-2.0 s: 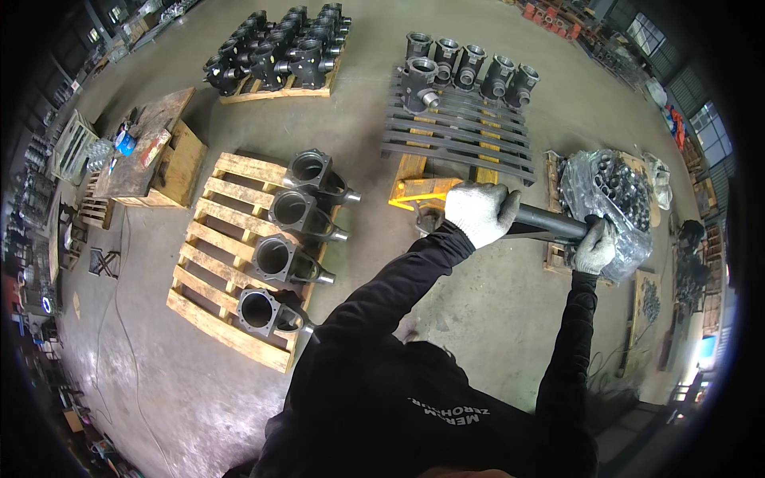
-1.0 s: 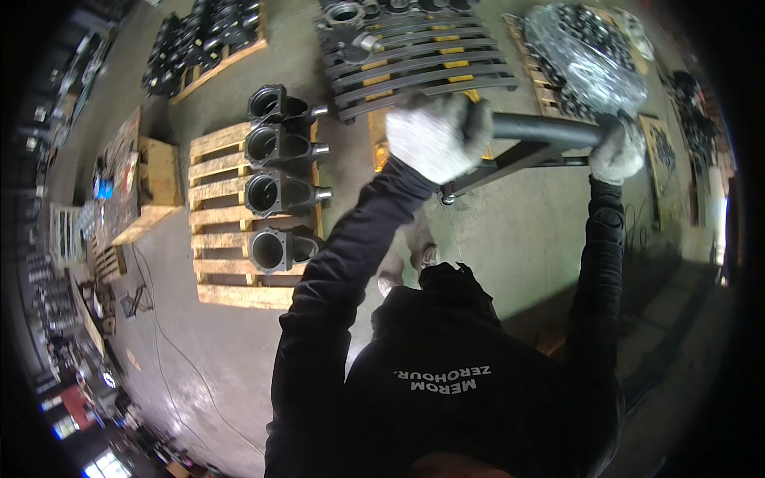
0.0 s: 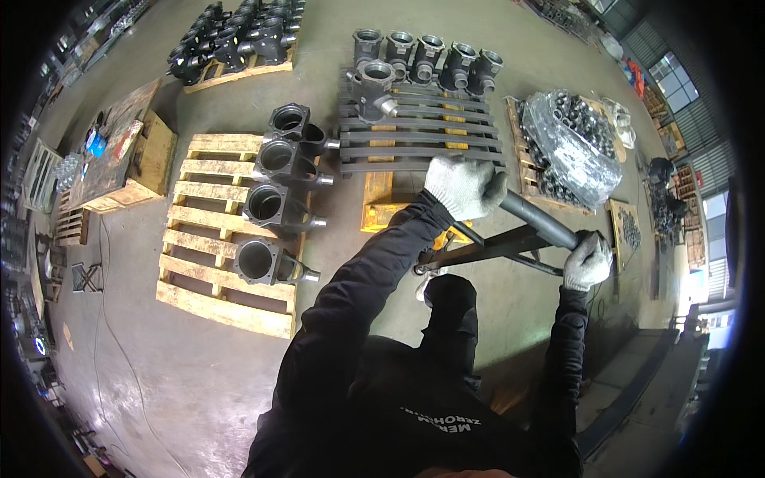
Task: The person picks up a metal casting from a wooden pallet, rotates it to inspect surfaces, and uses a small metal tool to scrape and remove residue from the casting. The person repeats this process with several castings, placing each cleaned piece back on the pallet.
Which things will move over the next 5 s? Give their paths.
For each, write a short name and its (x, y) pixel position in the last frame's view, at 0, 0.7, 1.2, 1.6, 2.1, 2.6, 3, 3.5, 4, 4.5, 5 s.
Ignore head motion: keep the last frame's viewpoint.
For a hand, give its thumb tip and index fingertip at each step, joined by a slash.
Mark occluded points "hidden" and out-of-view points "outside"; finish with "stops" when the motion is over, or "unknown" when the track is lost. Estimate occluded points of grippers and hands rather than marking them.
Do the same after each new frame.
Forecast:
yellow pallet jack with black handle: (412, 221) (409, 205) (389, 228) (383, 253) (404, 258) (432, 178) (432, 178) (432, 178) hidden hidden hidden
left hand: (496, 179)/(482, 185) (496, 204)/(479, 209) (485, 226)/(465, 237) (489, 243)/(475, 243) (299, 408)/(299, 409) (284, 436)/(287, 434) (199, 431)/(199, 430) (219, 434)/(226, 435) (141, 394)/(142, 393) (93, 347)/(94, 348) (83, 304)/(84, 305)
right hand: (594, 235)/(586, 235) (595, 251)/(580, 253) (584, 281)/(571, 285) (580, 284)/(570, 286) (582, 200)/(590, 196) (342, 310)/(334, 294) (223, 338)/(216, 325) (126, 318)/(123, 309) (91, 296)/(91, 289) (89, 250)/(90, 242) (52, 210)/(52, 206)

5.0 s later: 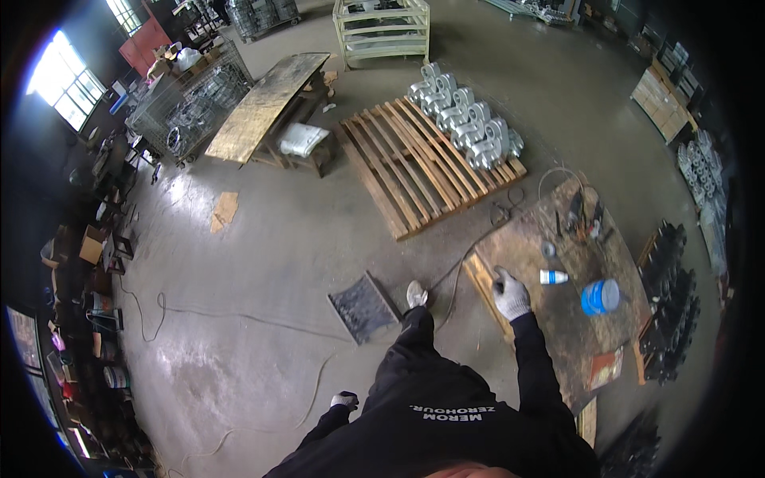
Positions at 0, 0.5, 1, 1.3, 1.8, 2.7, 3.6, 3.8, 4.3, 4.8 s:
left hand: (355, 402)/(354, 404) (331, 203)/(331, 201) (316, 185)/(319, 189) (316, 152)/(318, 155) (327, 31)/(328, 24) outside (326, 88)/(325, 92) (306, 127)/(306, 131) (325, 105)/(324, 108) (319, 115)/(318, 119)
right hand: (497, 285)/(499, 269) (510, 226)/(515, 218) (450, 102)/(455, 100) (439, 93)/(445, 89) (420, 79)/(429, 77) (423, 75)/(431, 69) (425, 86)/(435, 85) (425, 87)/(435, 85) (422, 79)/(432, 79) (430, 95)/(439, 96)

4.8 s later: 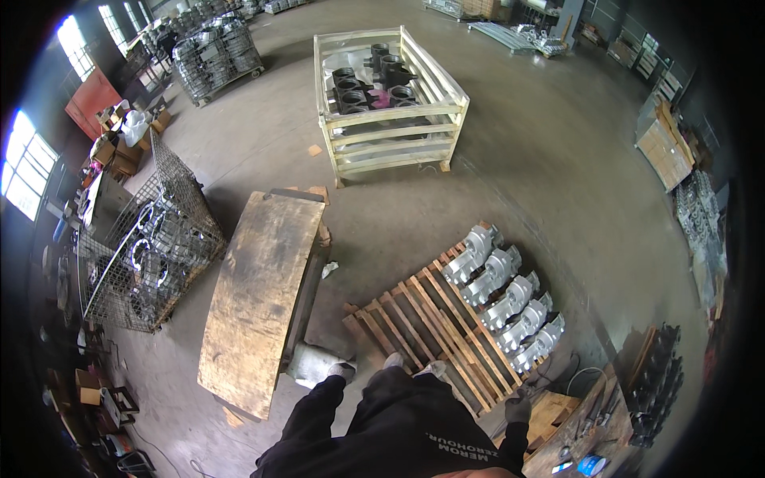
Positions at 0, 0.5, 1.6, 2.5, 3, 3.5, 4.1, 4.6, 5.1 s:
left hand: (349, 377)/(347, 376) (354, 374)/(353, 373) (344, 357)/(344, 359) (384, 328)/(385, 327) (348, 342)/(351, 341) (343, 364)/(347, 359) (346, 339)/(347, 340) (373, 347)/(370, 349) (364, 373)/(360, 372)
right hand: (510, 402)/(518, 393) (515, 393)/(525, 380) (500, 400)/(508, 390) (491, 423)/(504, 414) (493, 420)/(511, 413) (502, 417)/(517, 406) (484, 434)/(500, 429) (499, 437)/(515, 428) (505, 432)/(518, 423)

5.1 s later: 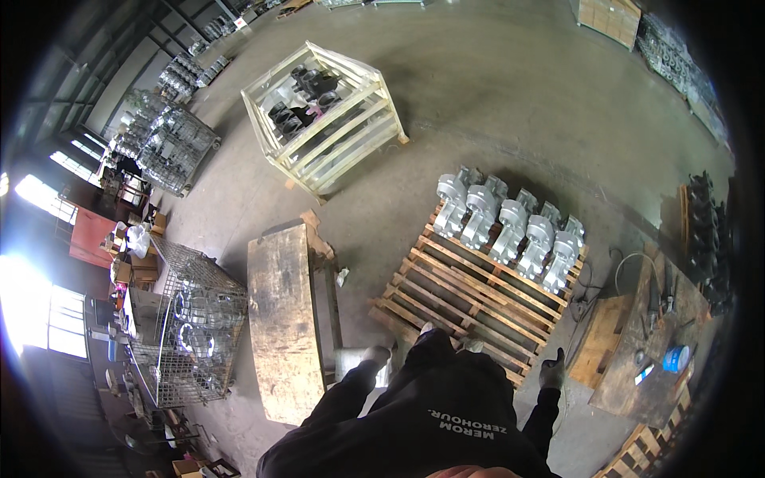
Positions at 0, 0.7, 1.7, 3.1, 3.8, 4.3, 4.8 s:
left hand: (387, 355)/(386, 355) (364, 319)/(366, 320) (402, 306)/(404, 306) (548, 346)/(544, 345) (634, 412)/(633, 407) (644, 416)/(642, 416) (667, 408)/(666, 407)
right hand: (548, 365)/(560, 350) (517, 374)/(534, 363) (470, 424)/(474, 431) (489, 466)/(484, 469) outside outside unknown

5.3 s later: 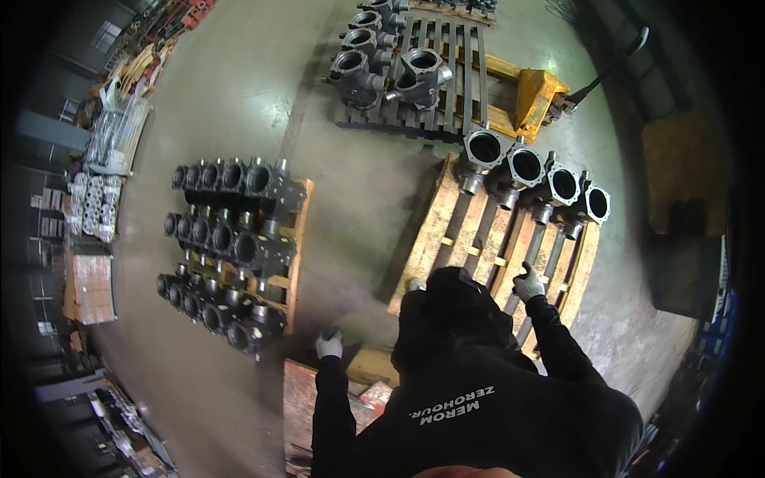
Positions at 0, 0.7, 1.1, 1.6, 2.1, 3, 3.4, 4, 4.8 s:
dark grey flanged metal casting: (421, 79) (421, 79) (421, 79) (415, 81) (412, 84) (405, 200) (414, 249) (420, 261) (425, 266)
left hand: (340, 332)/(337, 329) (323, 147)/(323, 145) (376, 81)/(377, 73) (422, 63)/(431, 59) (421, 62)/(420, 58) (412, 175)/(411, 170) (417, 227)/(420, 221) (435, 253)/(437, 244) (446, 290)/(446, 286)
right hand: (516, 279)/(522, 265) (452, 197)/(457, 200) (417, 141)/(421, 147) (380, 100)/(388, 117) (389, 105)/(392, 117) (377, 243)/(380, 250) (387, 285)/(393, 289) (384, 283)/(391, 288) (382, 257)/(386, 269)

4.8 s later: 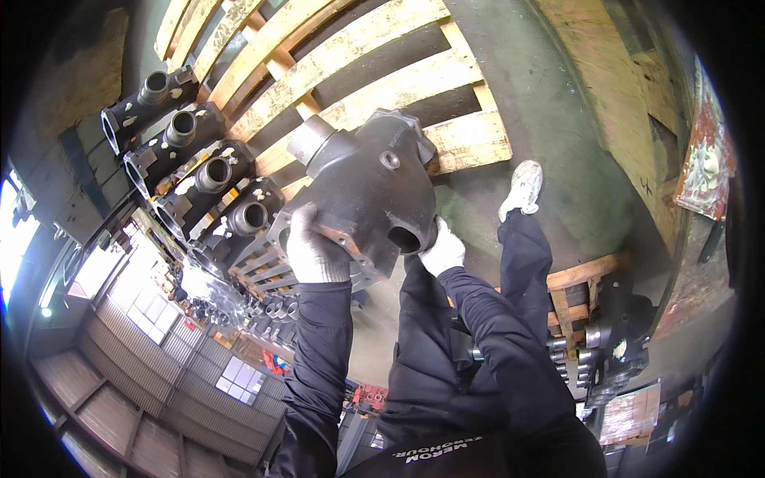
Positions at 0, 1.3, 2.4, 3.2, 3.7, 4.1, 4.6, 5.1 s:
dark grey flanged metal casting: (365, 197) (316, 278) (345, 243) (381, 218) (371, 218) (390, 205) (389, 205) (371, 223)
small metal scraper with dark handle: hidden hidden (714, 226) (714, 226) (711, 260) (701, 237) (686, 225) (514, 219)
left hand: (306, 208)/(311, 199) (418, 284)/(415, 268) (363, 256)/(366, 243) (339, 239)/(343, 225) (354, 247)/(356, 233) (323, 230)/(334, 216) (321, 234)/(333, 214) (339, 249)/(345, 228)
right hand: (420, 245)/(440, 215) (336, 211)/(338, 152) (557, 217)/(557, 194) (717, 234)/(727, 219) (704, 264)/(715, 247) (695, 246)/(706, 227) (682, 245)/(690, 222) (527, 243)/(520, 220)

